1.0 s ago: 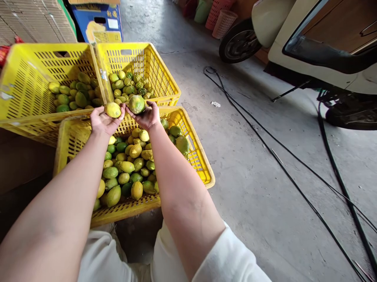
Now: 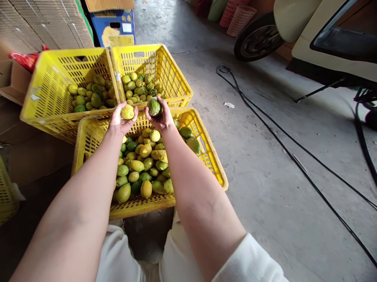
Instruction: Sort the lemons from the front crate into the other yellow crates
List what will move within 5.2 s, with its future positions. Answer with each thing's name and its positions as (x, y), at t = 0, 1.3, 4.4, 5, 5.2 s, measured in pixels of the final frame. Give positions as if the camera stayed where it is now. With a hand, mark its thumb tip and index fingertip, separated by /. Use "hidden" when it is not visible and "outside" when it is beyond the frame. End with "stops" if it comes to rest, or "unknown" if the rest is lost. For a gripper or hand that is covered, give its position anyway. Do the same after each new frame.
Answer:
small yellow lemon: hidden (125, 107) (120, 105) (130, 120) (129, 117)
dark green lemon: (154, 108) (153, 102) (152, 105) (127, 102) (116, 101)
right hand: (156, 98)/(155, 98) (154, 91)/(155, 93) (152, 93)/(149, 95) (131, 91)/(128, 94) (122, 91)/(120, 93)

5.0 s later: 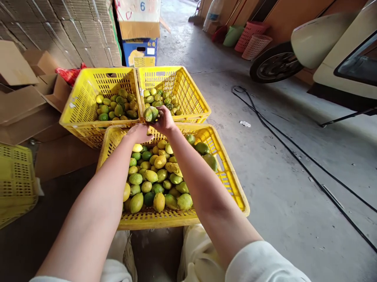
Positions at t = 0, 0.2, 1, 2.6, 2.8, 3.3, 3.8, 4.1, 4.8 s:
small yellow lemon: (150, 131) (149, 128) (145, 116) hidden hidden hidden hidden hidden hidden
dark green lemon: (151, 114) (141, 113) hidden hidden hidden hidden hidden hidden hidden
oval yellow lemon: (137, 147) (137, 147) (137, 147) (137, 147) (137, 147) (139, 149) (141, 151) (142, 153) (154, 146)
large green and yellow lemon: hidden hidden hidden hidden (196, 158) (196, 158) (196, 158) (203, 159) (183, 147)
left hand: (153, 136)/(148, 131) (150, 136)/(146, 131) (143, 108)/(153, 113) (144, 141)/(141, 143) (143, 142)/(140, 146) (135, 156)/(143, 147) (136, 154)/(141, 150) (145, 149)/(141, 147) (152, 137)/(157, 141)
right hand: (156, 105)/(153, 107) (148, 104)/(145, 106) (169, 113)/(168, 113) (166, 156)/(162, 145) (166, 140)/(165, 148) (210, 172)/(195, 165) (209, 171)/(202, 166) (193, 160)/(193, 155) (194, 141)/(178, 136)

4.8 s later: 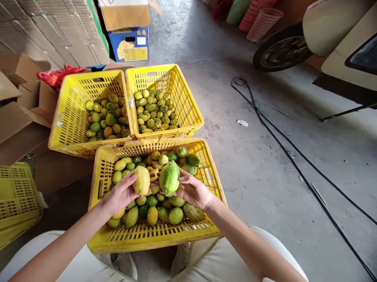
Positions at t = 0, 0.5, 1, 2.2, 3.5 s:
oval yellow lemon: (141, 180) (142, 187) (135, 190) (139, 187) (139, 188)
large green and yellow lemon: (170, 179) (170, 182) (172, 187) (174, 185) (172, 190)
left hand: (137, 175)/(145, 170) (137, 181)/(146, 175) (140, 183)/(143, 179) (143, 183)/(146, 178) (145, 190)/(142, 173)
right hand: (177, 181)/(165, 167) (173, 175)/(164, 172) (168, 183)/(163, 178) (170, 177)/(167, 176) (171, 184)/(167, 177)

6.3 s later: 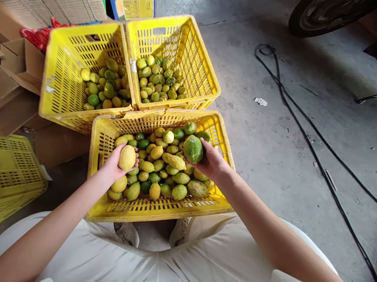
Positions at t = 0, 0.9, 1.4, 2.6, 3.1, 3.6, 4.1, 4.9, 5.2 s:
oval yellow lemon: (127, 158) (139, 160) (141, 163) (137, 161) (138, 162) (136, 160) (143, 160) (146, 161) (139, 163)
large green and yellow lemon: (193, 150) (184, 151) (183, 153) (189, 153) (191, 154) (182, 155) (178, 151) (181, 149) (184, 155)
left hand: (128, 145)/(135, 147) (144, 152)/(143, 148) (137, 152)/(142, 151) (132, 148)/(141, 148) (141, 153)/(143, 152) (136, 147)/(143, 150) (137, 151)/(145, 144) (143, 152)/(147, 150) (140, 152)/(142, 150)
right hand: (197, 137)/(191, 140) (181, 149)/(181, 139) (187, 141)/(179, 141) (196, 137)/(182, 140) (193, 137)/(185, 140) (188, 143)/(180, 140) (186, 143)/(175, 140) (186, 141)/(176, 138) (184, 144)/(180, 142)

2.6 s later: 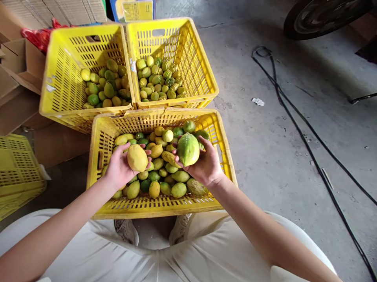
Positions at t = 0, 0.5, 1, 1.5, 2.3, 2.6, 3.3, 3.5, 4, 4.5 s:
oval yellow lemon: (137, 158) (138, 159) (136, 156) (143, 157) (146, 158) (139, 160) (146, 163) (149, 162) (139, 156) (134, 167)
large green and yellow lemon: (188, 150) (190, 151) (181, 151) (177, 148) (181, 146) (183, 151) (184, 152) (183, 151) (179, 149) (162, 156)
left hand: (132, 145)/(141, 145) (141, 150)/(143, 149) (136, 144)/(143, 147) (137, 148)/(145, 141) (143, 149)/(147, 147) (140, 149)/(142, 147) (154, 158)/(150, 154) (146, 153)/(151, 150) (141, 147)/(144, 145) (138, 154)/(133, 156)
right hand: (195, 134)/(181, 137) (192, 134)/(184, 137) (187, 139)/(179, 137) (185, 140)/(174, 137) (186, 138)/(175, 135) (183, 140)/(180, 139) (185, 139)/(179, 139) (188, 138)/(179, 138) (178, 143)/(175, 140) (172, 141)/(161, 143)

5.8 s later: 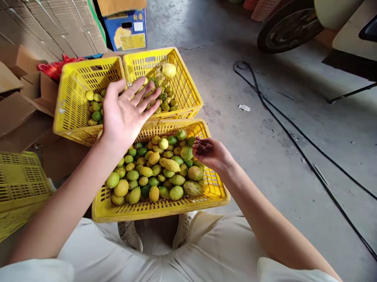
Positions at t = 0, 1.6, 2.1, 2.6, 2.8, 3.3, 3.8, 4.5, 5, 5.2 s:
smooth yellow-green lemon: hidden hidden (127, 165) (130, 174) (139, 174) (141, 172) (143, 172) (131, 170) (131, 174) (133, 173)
long bumpy yellow lemon: (170, 164) hidden (176, 161) (173, 171) (169, 172) (168, 174) (167, 173) (172, 171) (177, 169) (178, 171)

